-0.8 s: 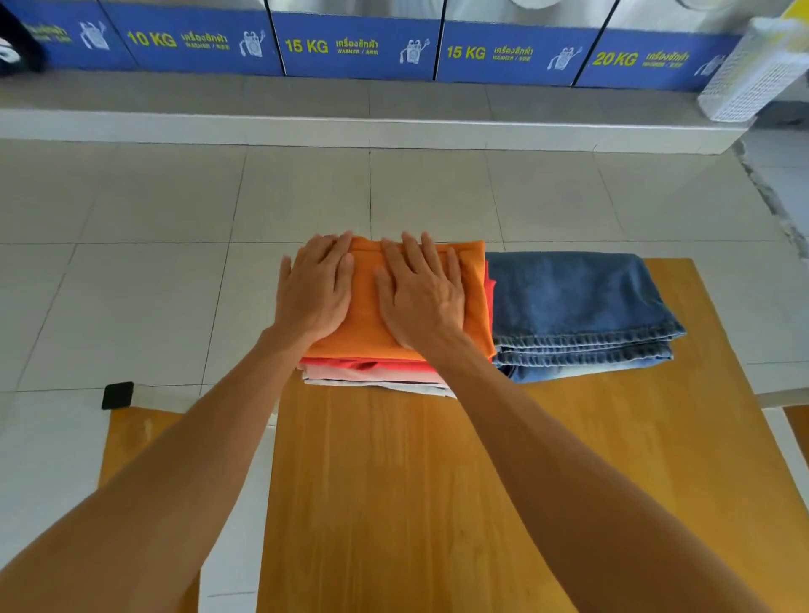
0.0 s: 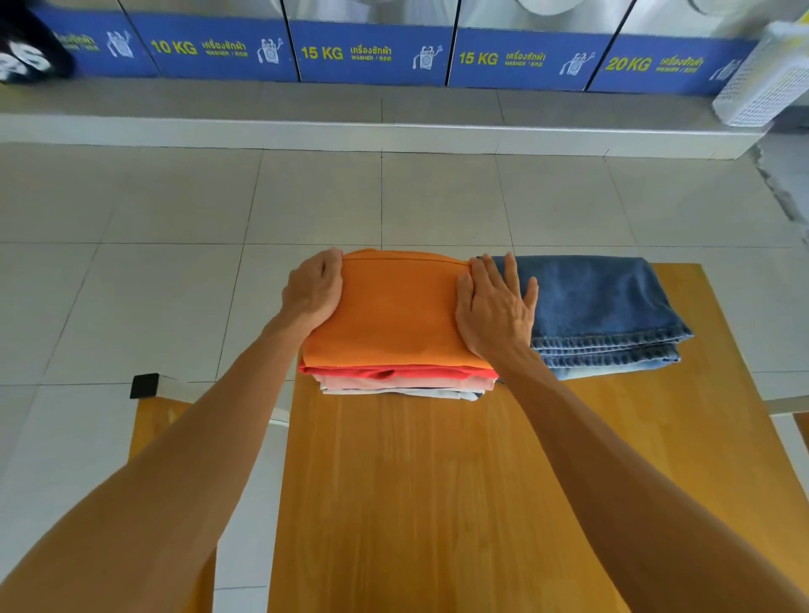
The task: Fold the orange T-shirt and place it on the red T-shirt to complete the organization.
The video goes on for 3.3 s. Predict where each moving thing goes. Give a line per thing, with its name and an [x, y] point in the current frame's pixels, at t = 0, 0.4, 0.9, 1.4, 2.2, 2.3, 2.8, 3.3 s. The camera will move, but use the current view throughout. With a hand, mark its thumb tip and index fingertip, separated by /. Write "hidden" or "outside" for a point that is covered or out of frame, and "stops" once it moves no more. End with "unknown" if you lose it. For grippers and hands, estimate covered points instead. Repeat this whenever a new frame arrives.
left hand: [331, 244]/[338, 265] [376, 298]/[369, 263] [380, 312]/[369, 272] [371, 259]/[370, 255] [363, 239]/[362, 244] [361, 234]/[361, 237] [380, 281]/[376, 249] [354, 269]/[355, 245]
right hand: [468, 272]/[478, 257] [401, 296]/[409, 266] [397, 310]/[410, 272] [477, 284]/[512, 272] [497, 286]/[496, 301] [496, 282]/[503, 287] [399, 286]/[413, 252] [453, 277]/[480, 254]

